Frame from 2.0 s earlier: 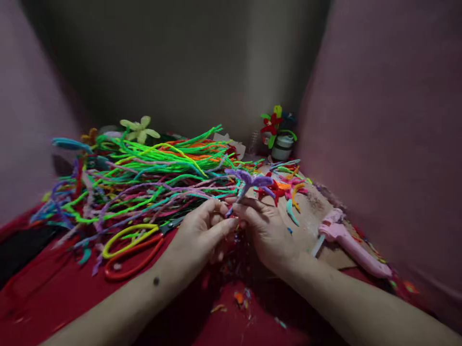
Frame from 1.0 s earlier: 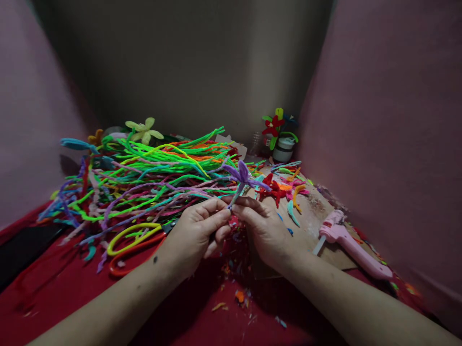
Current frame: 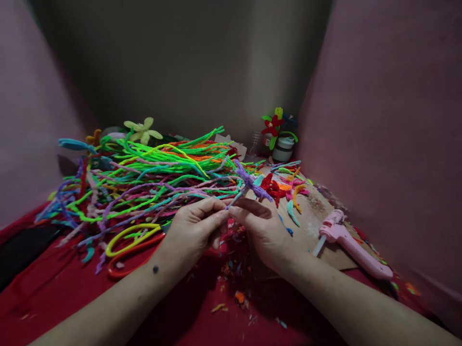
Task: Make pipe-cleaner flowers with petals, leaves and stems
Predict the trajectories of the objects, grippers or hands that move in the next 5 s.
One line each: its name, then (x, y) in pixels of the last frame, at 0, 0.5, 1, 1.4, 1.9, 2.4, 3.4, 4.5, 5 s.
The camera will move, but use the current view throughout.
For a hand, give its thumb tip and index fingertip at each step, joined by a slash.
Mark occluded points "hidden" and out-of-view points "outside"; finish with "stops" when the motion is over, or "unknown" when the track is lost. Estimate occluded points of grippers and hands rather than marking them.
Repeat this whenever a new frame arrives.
left hand: (232, 212)/(228, 223) (232, 210)/(227, 221) (230, 216)/(239, 218) (233, 215)/(238, 223) (228, 223)/(230, 224) (232, 211)/(228, 225) (228, 224)/(233, 224) (236, 214)/(231, 229) (231, 217)/(232, 231)
right hand: (233, 211)/(228, 213) (234, 208)/(225, 204) (233, 215)/(230, 213) (237, 212)/(235, 214) (235, 210)/(231, 204) (233, 211)/(226, 204) (235, 209)/(232, 204) (238, 207)/(232, 204) (233, 208)/(226, 205)

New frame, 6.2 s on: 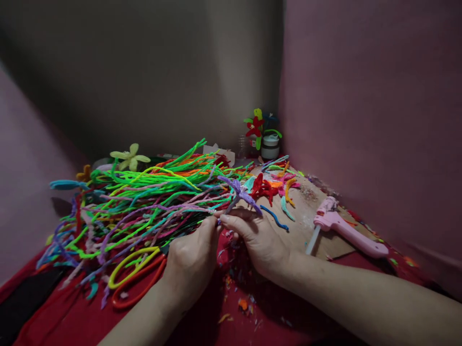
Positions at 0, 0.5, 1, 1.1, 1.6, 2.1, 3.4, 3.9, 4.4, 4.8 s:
purple pipe-cleaner flower: (238, 195) (235, 197) (229, 198) (228, 197) (231, 200) (230, 203) hidden (245, 189) (233, 188) (231, 186)
left hand: (218, 231)/(221, 222) (221, 227)/(223, 226) (216, 229)/(215, 245) (215, 231)/(215, 248) (199, 207)/(202, 219) (224, 218)/(223, 231) (249, 236)/(239, 239) (231, 225)/(230, 220) (224, 216)/(221, 225) (222, 215)/(220, 229)
right hand: (223, 217)/(218, 221) (219, 219)/(209, 219) (214, 228)/(204, 230) (215, 229)/(204, 230) (224, 212)/(216, 216) (222, 217)/(212, 217) unknown

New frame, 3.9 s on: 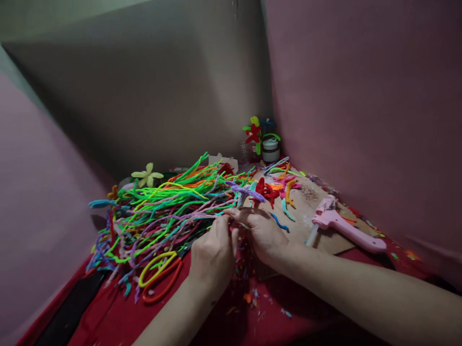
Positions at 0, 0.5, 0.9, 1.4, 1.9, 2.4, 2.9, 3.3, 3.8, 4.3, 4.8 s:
purple pipe-cleaner flower: (243, 196) (231, 197) (229, 196) (228, 195) (226, 200) (230, 205) (228, 201) (229, 203) (236, 200) (229, 201) (231, 199)
left hand: (234, 229)/(233, 224) (225, 221)/(224, 229) (223, 221)/(223, 233) (219, 220)/(224, 224) (221, 222)/(221, 236) (221, 227)/(225, 235) (222, 224)/(223, 237) (223, 226)/(228, 237) (227, 234)/(227, 228) (222, 227)/(226, 234) (225, 228)/(227, 240)
right hand: (231, 210)/(227, 213) (222, 220)/(216, 227) (220, 219)/(219, 217) (219, 219)/(213, 220) (221, 225)/(221, 223) (221, 226)/(219, 225) (221, 226)/(218, 222) (221, 229)/(220, 224) (224, 225)/(228, 220) (223, 223)/(217, 221) (225, 225)/(224, 223)

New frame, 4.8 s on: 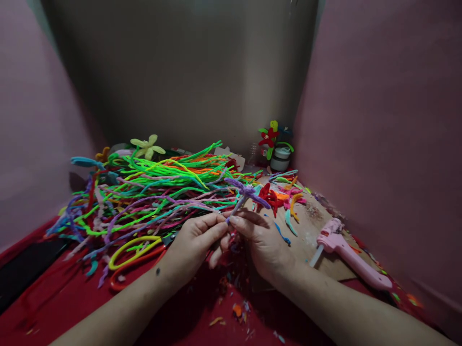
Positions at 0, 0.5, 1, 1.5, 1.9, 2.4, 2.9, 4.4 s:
left hand: (230, 224)/(229, 238) (226, 230)/(233, 225) (225, 220)/(227, 221) (224, 224)/(225, 231) (215, 209)/(213, 224) (229, 233)/(231, 226) (228, 222)/(227, 231) (230, 223)/(225, 238)
right hand: (233, 222)/(231, 218) (231, 222)/(230, 219) (230, 223)/(231, 219) (229, 226)/(231, 229) (233, 220)/(231, 217) (233, 218)/(232, 218) (231, 222)/(228, 216) (230, 224)/(229, 220)

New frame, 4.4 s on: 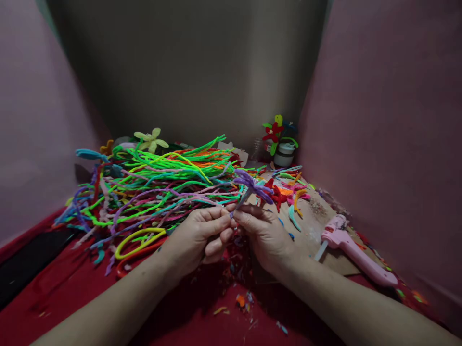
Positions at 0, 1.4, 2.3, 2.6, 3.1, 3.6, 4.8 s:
purple pipe-cleaner flower: (250, 190) (251, 191) (254, 193) (257, 199) (257, 194) (251, 183) (246, 192)
left hand: (234, 216)/(229, 231) (232, 216)/(229, 231) (228, 225)/(230, 220) (224, 222)/(227, 224) (220, 223)/(231, 220) (232, 214)/(232, 228) (232, 217)/(228, 229)
right hand: (234, 216)/(233, 212) (236, 214)/(230, 209) (236, 215)/(236, 212) (234, 215)/(232, 214) (235, 213)/(229, 210) (234, 213)/(226, 206) (235, 213)/(234, 222)

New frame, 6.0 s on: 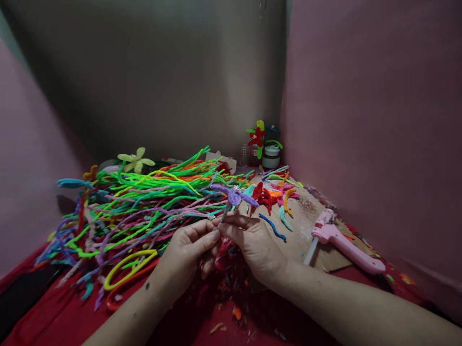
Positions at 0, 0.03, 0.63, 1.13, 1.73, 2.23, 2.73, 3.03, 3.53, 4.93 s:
purple pipe-cleaner flower: (232, 199) (232, 199) (214, 231) (242, 194) (234, 197) (235, 196) (240, 199) (258, 190) (255, 189) (246, 192)
right hand: (221, 225)/(214, 225) (221, 225)/(213, 225) (203, 272)/(205, 284) (226, 223)/(223, 224) (225, 223)/(220, 227) (228, 218)/(225, 235) (232, 220)/(232, 232) (251, 208)/(257, 215) (251, 205)/(256, 213) (212, 221)/(208, 237)

